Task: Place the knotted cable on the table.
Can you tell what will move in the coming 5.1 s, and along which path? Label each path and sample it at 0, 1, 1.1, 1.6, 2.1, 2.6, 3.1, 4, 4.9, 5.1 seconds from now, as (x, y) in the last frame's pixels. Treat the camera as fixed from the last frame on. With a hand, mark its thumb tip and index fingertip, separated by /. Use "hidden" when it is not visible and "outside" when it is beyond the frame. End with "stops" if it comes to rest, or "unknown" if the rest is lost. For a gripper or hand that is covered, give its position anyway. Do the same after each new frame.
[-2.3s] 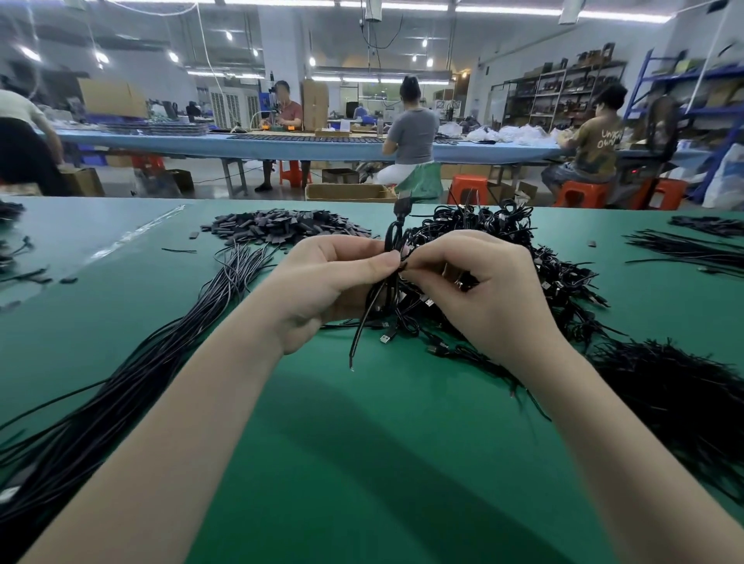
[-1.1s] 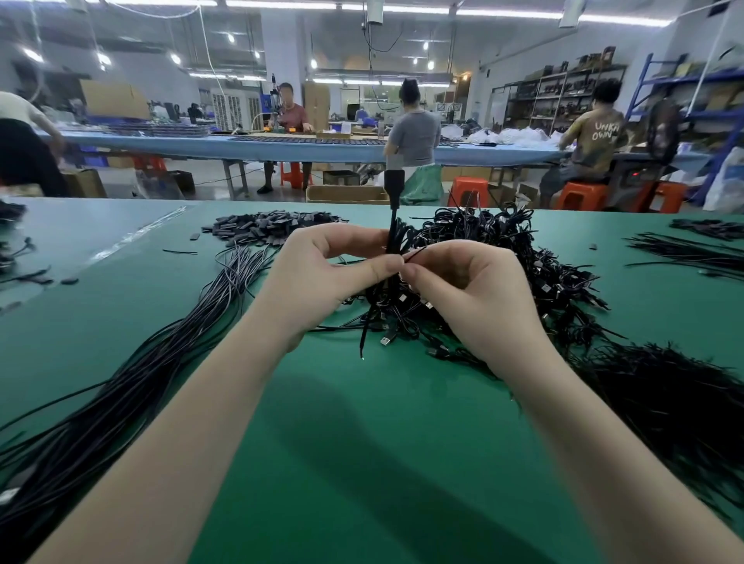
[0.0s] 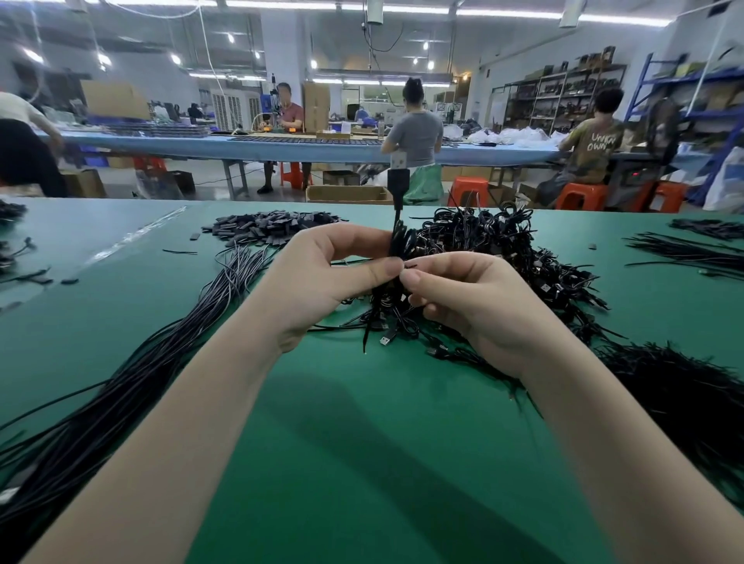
black USB cable: (396, 256) (404, 278) (391, 264) (410, 284) (450, 253) hidden hidden hidden hidden hidden
black USB cable: hidden hidden hidden hidden hidden hidden (252, 178) (365, 260) (346, 301) (352, 244)
left hand: (406, 264)/(404, 240) (410, 267)/(421, 274) (402, 260)/(410, 257) (397, 308)/(412, 267) (206, 326)/(212, 316) (81, 402)/(47, 415) (236, 154)/(237, 169) (288, 181)/(319, 186) (385, 286)/(395, 333) (343, 197)/(388, 207)
right hand: (410, 283)/(399, 278) (430, 256)/(426, 255) (422, 262)/(418, 241) (393, 295)/(396, 296) (429, 250)/(449, 234) (393, 376)/(388, 373) (353, 301)/(364, 247) (416, 297)/(429, 333) (412, 265)/(424, 306) (381, 291)/(366, 318)

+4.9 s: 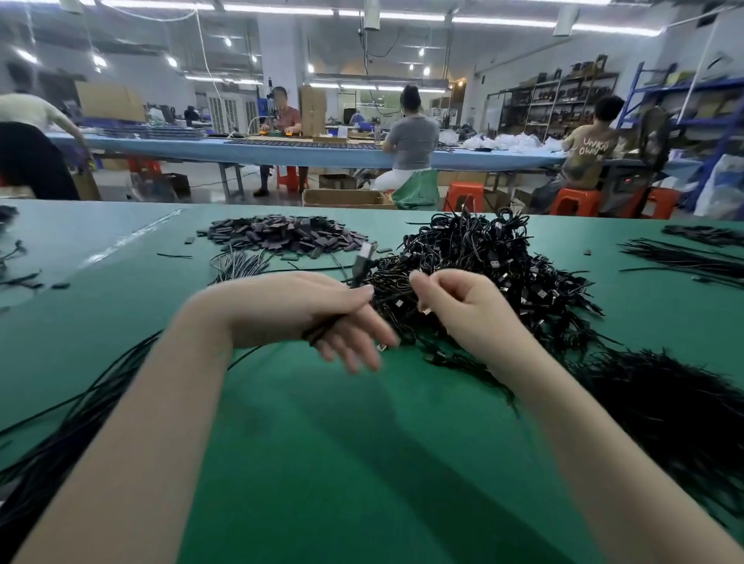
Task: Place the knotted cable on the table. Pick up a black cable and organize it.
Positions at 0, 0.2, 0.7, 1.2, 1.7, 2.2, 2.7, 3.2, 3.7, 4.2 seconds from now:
black USB cable: (343, 308) (350, 251) (373, 297) (362, 279) (390, 289) (415, 316) (456, 424) (388, 245) (377, 242) (434, 272)
left hand: (383, 294)/(393, 341) (341, 204)/(386, 214) (393, 259)/(413, 291) (372, 218)/(381, 240) (396, 246)/(413, 270) (398, 300)/(392, 286) (416, 408)/(412, 421) (392, 260)/(395, 286) (382, 250)/(379, 276) (443, 290)/(417, 322)
right hand: (410, 272)/(422, 313) (378, 299)/(363, 326) (410, 260)/(396, 286) (393, 275)/(377, 292) (366, 302)/(371, 314) (416, 337)/(426, 367) (436, 429)/(464, 461) (628, 390)/(643, 387) (645, 385)/(676, 384) (481, 282)/(481, 281)

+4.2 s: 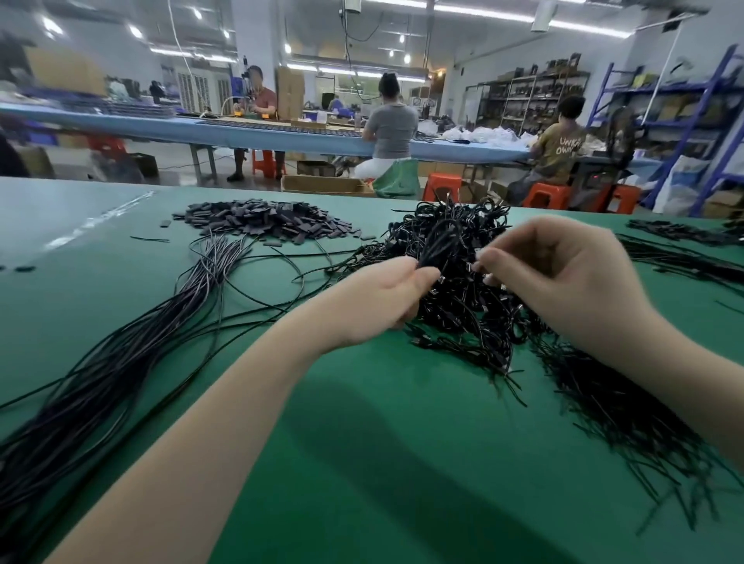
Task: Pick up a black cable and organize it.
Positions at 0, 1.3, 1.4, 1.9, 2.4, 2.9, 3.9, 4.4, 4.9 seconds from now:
black USB cable: (430, 254) (381, 236) (384, 237) (393, 246) (382, 291) (389, 259) (411, 257) (403, 247) (417, 238)
black twist tie: (475, 263) (382, 250) (376, 247) (392, 261) (397, 264) (394, 250) (415, 234) (420, 232) (432, 237)
left hand: (439, 270)/(413, 302) (375, 240)/(387, 251) (377, 244)/(389, 256) (384, 245)/(390, 259) (390, 261)/(388, 292) (387, 246)/(414, 237) (401, 244)/(419, 217) (392, 238)/(430, 226) (414, 242)/(430, 216)
right hand: (480, 260)/(478, 260) (383, 246)/(379, 257) (379, 253)/(378, 258) (393, 263)/(392, 266) (414, 266)/(410, 266) (406, 254)/(404, 254) (434, 237)/(427, 237) (441, 231)/(432, 231) (441, 238)/(434, 239)

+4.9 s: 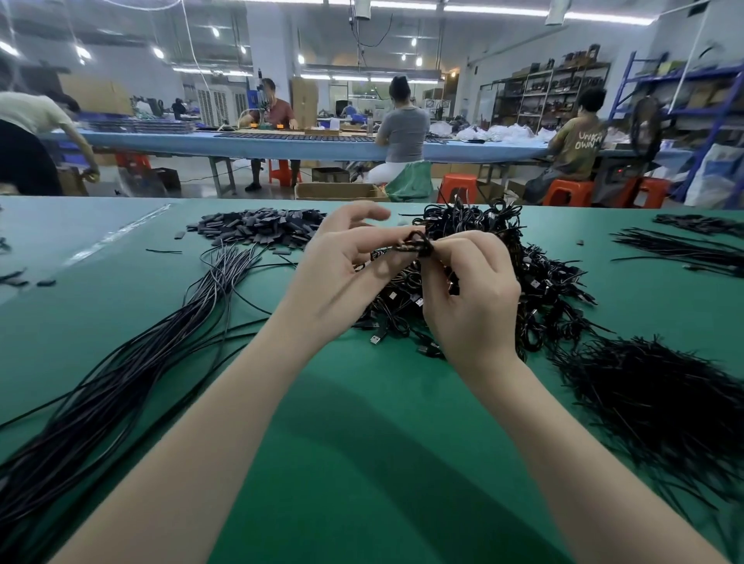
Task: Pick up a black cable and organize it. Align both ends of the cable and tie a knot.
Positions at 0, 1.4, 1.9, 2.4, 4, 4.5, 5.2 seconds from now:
black USB cable: hidden hidden hidden (390, 251) (324, 283) (302, 287) (364, 271)
right hand: (438, 245)/(431, 247) (391, 346)/(385, 333) (386, 359)/(373, 346) (415, 220)/(421, 251) (397, 231)/(397, 267) (401, 289)/(419, 319) (396, 255)/(379, 282)

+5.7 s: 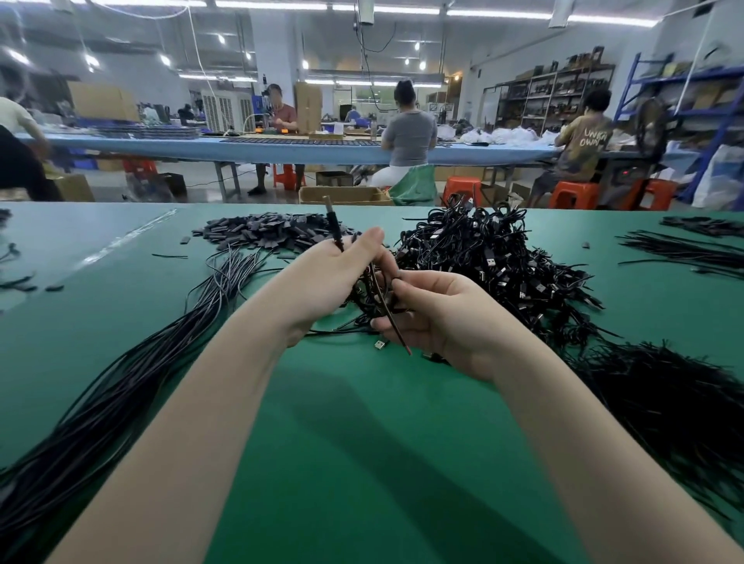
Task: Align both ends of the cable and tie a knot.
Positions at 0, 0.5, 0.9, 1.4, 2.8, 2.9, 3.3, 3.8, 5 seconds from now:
black USB cable: (370, 285) (378, 282) (389, 290) (413, 302) (400, 309) (402, 306) (402, 305) (417, 330) (374, 276)
black twist tie: hidden hidden hidden hidden hidden (557, 380) (522, 368) (434, 345) (378, 288)
left hand: (383, 222)/(405, 277) (400, 221)/(422, 265) (407, 234)/(430, 270) (385, 290)/(422, 248) (399, 315)/(394, 343) (400, 313)/(396, 342) (404, 313)/(398, 343) (424, 338)/(400, 361) (364, 273)/(371, 285)
right hand: (387, 282)/(378, 283) (381, 300)/(365, 292) (354, 306)/(367, 301) (405, 315)/(412, 332) (561, 384)/(558, 380) (558, 377)/(556, 376) (524, 365)/(525, 366) (439, 340)/(440, 335) (382, 278)/(372, 295)

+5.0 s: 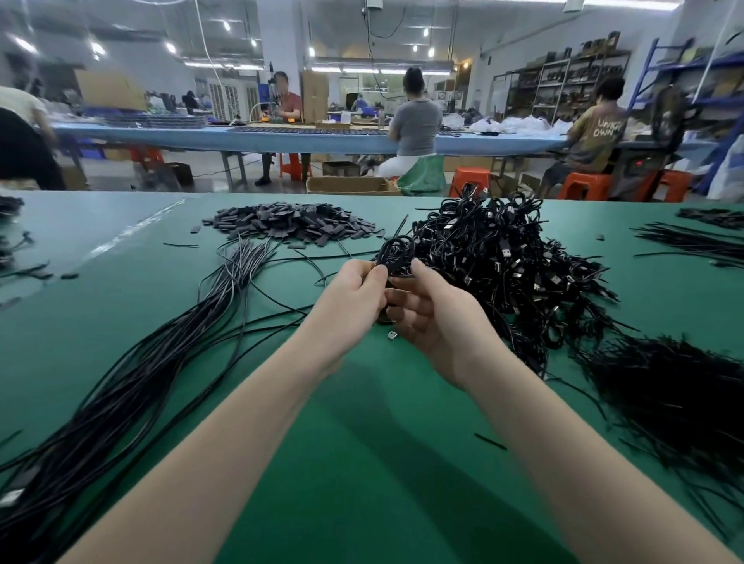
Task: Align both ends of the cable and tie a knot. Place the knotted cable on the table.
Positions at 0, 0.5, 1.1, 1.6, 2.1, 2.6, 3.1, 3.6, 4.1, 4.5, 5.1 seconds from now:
black USB cable: (392, 265) (398, 277) (389, 276) (387, 273) (406, 268) (390, 302) (400, 291) (396, 273) (423, 268) (398, 272) (394, 271)
left hand: (382, 262)/(388, 274) (389, 266)/(395, 282) (387, 258)/(382, 276) (383, 256)/(384, 273) (387, 265)/(393, 276) (394, 273)/(401, 320) (382, 270)/(415, 267) (405, 251)/(401, 275) (415, 288)/(423, 246) (404, 257)/(398, 266) (405, 274)/(415, 247)
right hand: (400, 267)/(389, 284) (395, 286)/(394, 294) (396, 280)/(402, 292) (400, 264)/(392, 283) (396, 285)/(398, 291) (420, 288)/(423, 296) (417, 274)/(410, 272) (422, 265)/(420, 270) (438, 265)/(431, 253) (423, 272)/(419, 267) (422, 266)/(416, 261)

